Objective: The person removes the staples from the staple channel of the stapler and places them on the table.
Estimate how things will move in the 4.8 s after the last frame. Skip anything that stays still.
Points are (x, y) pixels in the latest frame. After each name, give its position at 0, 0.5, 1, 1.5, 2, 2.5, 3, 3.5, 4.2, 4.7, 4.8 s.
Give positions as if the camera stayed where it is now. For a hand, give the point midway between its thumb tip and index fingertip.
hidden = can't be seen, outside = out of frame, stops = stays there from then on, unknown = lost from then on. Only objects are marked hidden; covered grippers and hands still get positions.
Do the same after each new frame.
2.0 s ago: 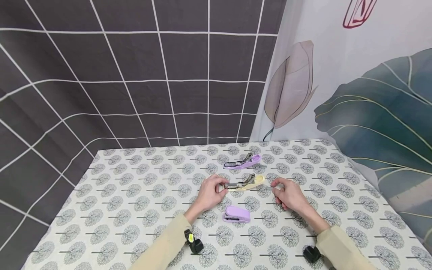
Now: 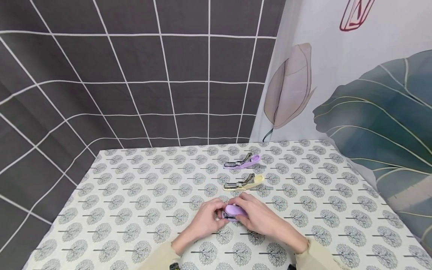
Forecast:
purple stapler: (235, 212) (233, 213) (232, 212) (236, 211) (238, 212) (240, 211) (242, 212) stops
right hand: (235, 213) (232, 212) (233, 210) (245, 208) (251, 210) (255, 210) (261, 211) (265, 214) (258, 208) (237, 218) (236, 218)

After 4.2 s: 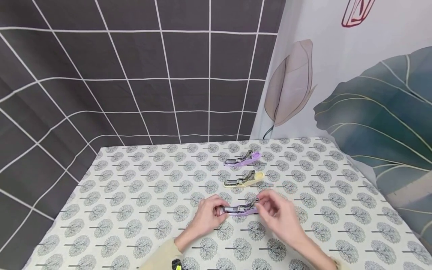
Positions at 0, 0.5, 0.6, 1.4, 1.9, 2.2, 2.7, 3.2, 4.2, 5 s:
right hand: (258, 205) (237, 214) (236, 214) (234, 213) (233, 213) (233, 214) (233, 214) (233, 212) stops

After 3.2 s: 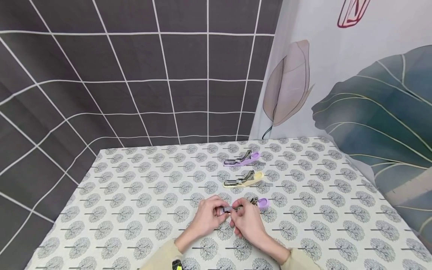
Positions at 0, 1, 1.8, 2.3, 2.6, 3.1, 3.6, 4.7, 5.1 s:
strip of silver staples: hidden hidden (232, 206) (235, 204) (240, 200) (248, 198) (256, 195) (275, 195) (277, 198)
right hand: (234, 212) (234, 211) (236, 210) (241, 207) (246, 205) (254, 201) (262, 199) (282, 197) (284, 200)

